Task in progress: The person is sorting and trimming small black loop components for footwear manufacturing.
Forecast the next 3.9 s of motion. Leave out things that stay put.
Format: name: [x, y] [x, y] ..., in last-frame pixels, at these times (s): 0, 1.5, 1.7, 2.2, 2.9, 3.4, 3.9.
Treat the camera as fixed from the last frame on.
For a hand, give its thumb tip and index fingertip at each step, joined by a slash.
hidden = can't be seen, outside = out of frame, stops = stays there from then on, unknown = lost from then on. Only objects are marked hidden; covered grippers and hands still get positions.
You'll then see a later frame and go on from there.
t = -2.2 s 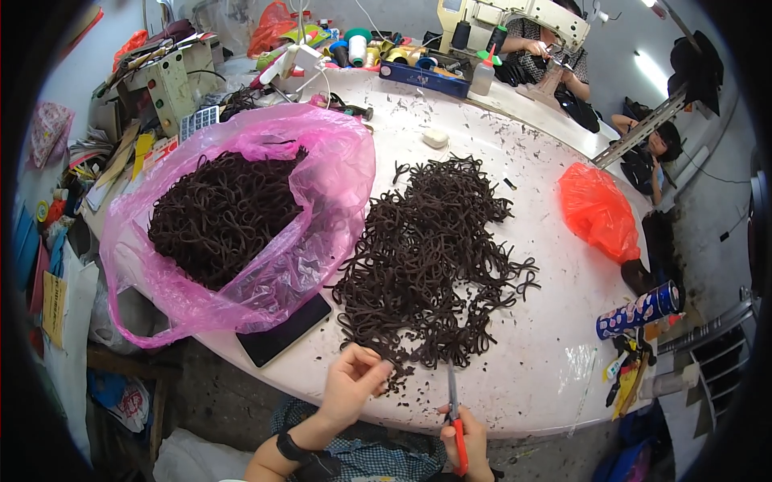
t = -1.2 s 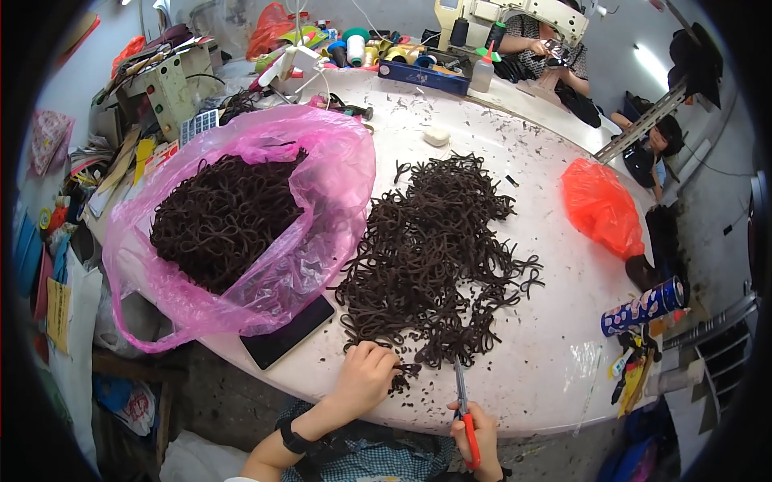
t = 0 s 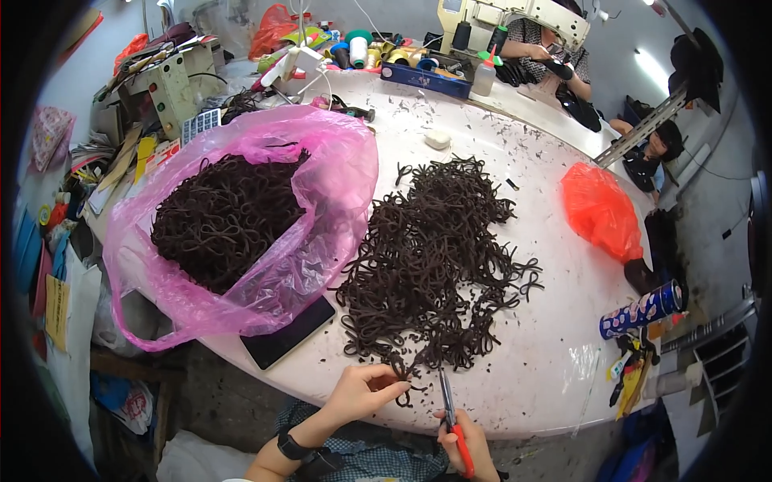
red and blue handled scissors: [454, 422] [443, 436] [441, 436] [441, 435] [456, 429] [439, 439] [438, 436]
left hand: [404, 386]/[401, 381] [392, 375]/[396, 377] [394, 374]/[397, 381] [396, 372]/[396, 382] [395, 374]/[395, 383] [387, 368]/[397, 376] [396, 374]/[405, 381]
right hand: [441, 428]/[442, 423] [437, 435]/[434, 436] [431, 438]/[432, 435] [430, 444]/[434, 426] [444, 438]/[453, 430] [433, 437]/[432, 443] [433, 432]/[429, 439]

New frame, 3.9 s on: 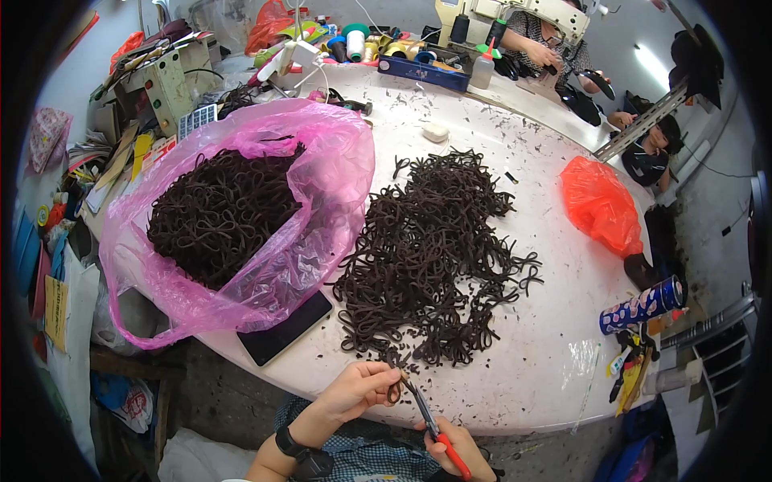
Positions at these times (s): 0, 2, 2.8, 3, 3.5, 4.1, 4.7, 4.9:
red and blue handled scissors: [437, 434] [534, 355] stops
loose pile of black cord bows: [429, 259] [429, 259] [438, 245] [438, 239] [432, 243] stops
left hand: [393, 370]/[403, 378] [355, 324]/[358, 318] [358, 287]/[373, 280] [361, 272]/[371, 249] [361, 332]/[358, 322] [375, 367]/[357, 330] outside/[495, 477] [468, 424]/[478, 417]
right hand: [432, 429]/[427, 436] [441, 375]/[447, 359] [467, 316]/[468, 299] [472, 293]/[483, 266] [438, 362]/[444, 348] [516, 393]/[524, 382] [562, 429]/[566, 422] [536, 431]/[541, 423]

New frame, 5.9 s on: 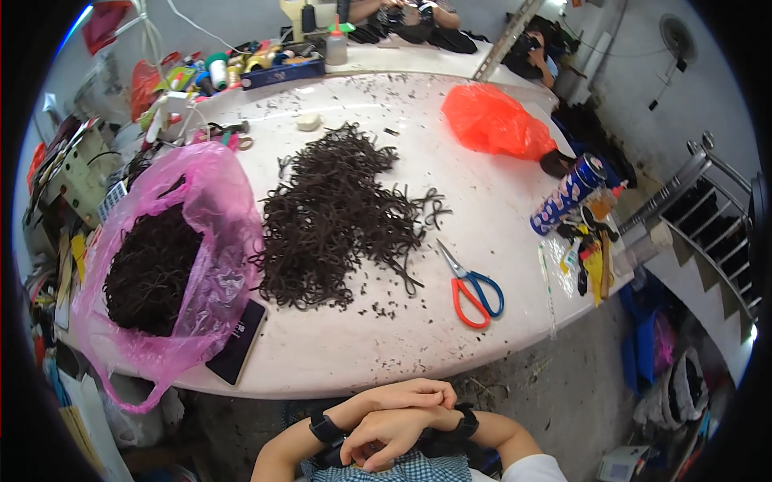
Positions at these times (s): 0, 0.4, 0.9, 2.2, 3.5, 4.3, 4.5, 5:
loose pile of black cord bows: [335, 219] [335, 219] [335, 217] [334, 265] [331, 259] stops
left hand: [442, 397]/[448, 411] [331, 355]/[331, 354] [306, 354]/[302, 349] [340, 341]/[309, 292] [308, 334]/[297, 317] [289, 298]/[298, 284] [252, 335]/[260, 323] [273, 331]/[265, 315]
right hand: [366, 469]/[346, 462] [395, 357]/[389, 348] [384, 172]/[387, 157] [314, 254]/[318, 237] [459, 272]/[461, 249] [474, 300]/[479, 280] stops

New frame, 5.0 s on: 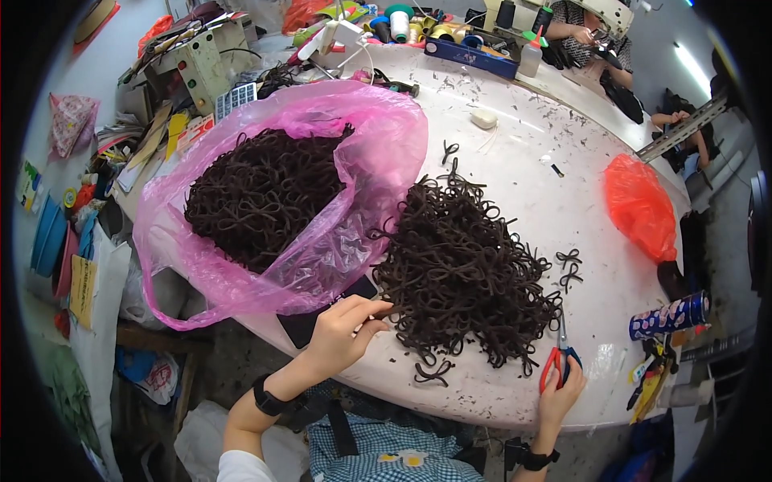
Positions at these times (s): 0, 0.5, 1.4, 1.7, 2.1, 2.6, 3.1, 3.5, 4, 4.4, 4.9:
red and blue handled scissors: [562, 351] [562, 349] [562, 349] [564, 348] [568, 343] [568, 337] [499, 420] [452, 437] stops
small black cord bow: [388, 316] [381, 336] [390, 356] [385, 362] [392, 366] [391, 350] [400, 372] [416, 375] [420, 375] stops
left hand: [383, 324]/[385, 306] [377, 329]/[389, 331] [394, 360]/[404, 350] [384, 363]/[399, 350] [381, 365]/[401, 353] [387, 348]/[394, 341] [405, 375]/[412, 368] [418, 379]/[420, 370] [424, 382]/[424, 372] stops
right hand: [558, 372]/[570, 358] [559, 372]/[569, 362] [557, 373]/[571, 363] [562, 368]/[577, 360] [566, 363]/[581, 356] [560, 359]/[579, 340] [483, 428]/[493, 407] [440, 446]/[442, 425] [446, 441]/[443, 423] stops

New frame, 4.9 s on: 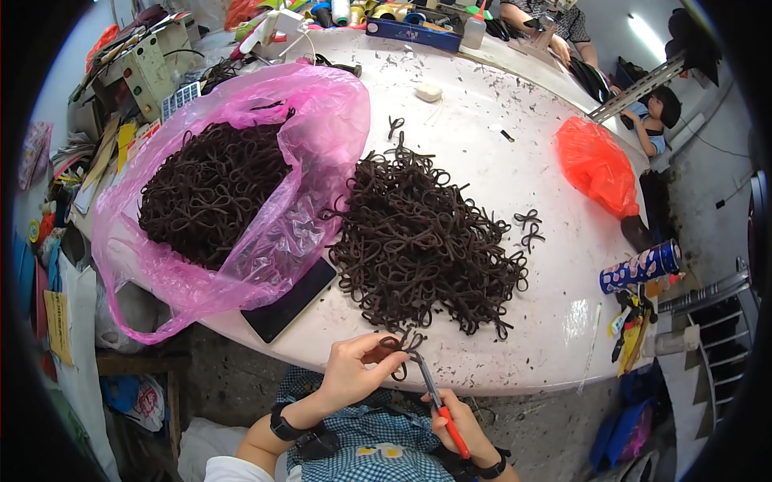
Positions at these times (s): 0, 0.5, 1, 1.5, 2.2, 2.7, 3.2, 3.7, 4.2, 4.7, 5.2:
red and blue handled scissors: [439, 406] [444, 407] [448, 406] [446, 395] [476, 380] [476, 381] [468, 387] [451, 391] [449, 390] [449, 389] [454, 395]
small black cord bow: [396, 352] [397, 352] [405, 363] [412, 366] [264, 241] hidden hidden hidden hidden hidden hidden
small black cord bow: [413, 341] [413, 341] [413, 341] [413, 341] [413, 341] [412, 346] [412, 345] [411, 350] [420, 360] [425, 360] [408, 345]
left hand: [401, 358]/[398, 344] [402, 359]/[402, 346] [409, 363]/[414, 358] [416, 371]/[419, 365] [278, 260]/[261, 227] [412, 359]/[409, 351] [405, 347]/[402, 343] [410, 342]/[417, 343] [422, 353]/[425, 354] [427, 354]/[429, 355] [406, 335]/[410, 336]
right hand: [432, 414]/[427, 398] [435, 417]/[430, 399] [437, 414]/[432, 398] [437, 403]/[431, 384] [474, 380]/[462, 378] [472, 386]/[462, 382] [465, 394]/[452, 384] [444, 396]/[437, 381] [437, 396]/[437, 378] [439, 397]/[441, 380] [445, 403]/[441, 388]

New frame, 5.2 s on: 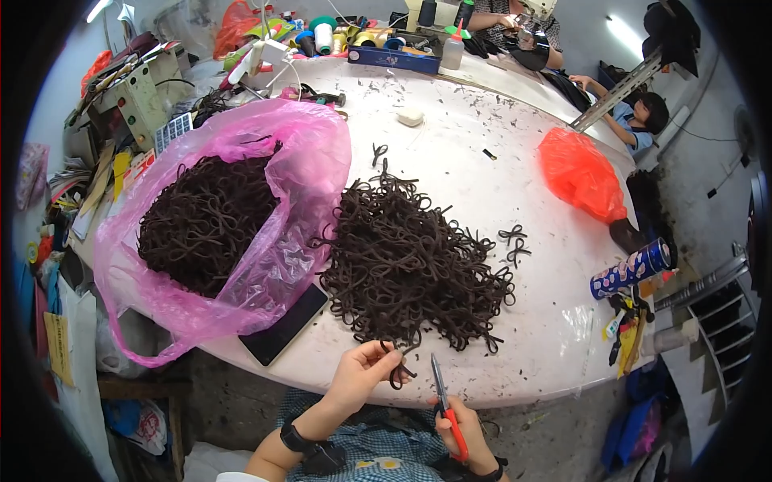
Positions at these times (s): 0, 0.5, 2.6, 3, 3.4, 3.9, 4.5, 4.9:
red and blue handled scissors: [446, 408] [432, 413] [454, 398] [458, 396] [473, 398] [472, 394] [490, 389] [458, 393]
right hand: [437, 417]/[434, 403] [431, 418]/[417, 409] [456, 401]/[451, 394] [447, 402]/[446, 394] [459, 403]/[459, 395] [461, 399]/[459, 393] [483, 393]/[476, 389] [452, 406]/[444, 392]

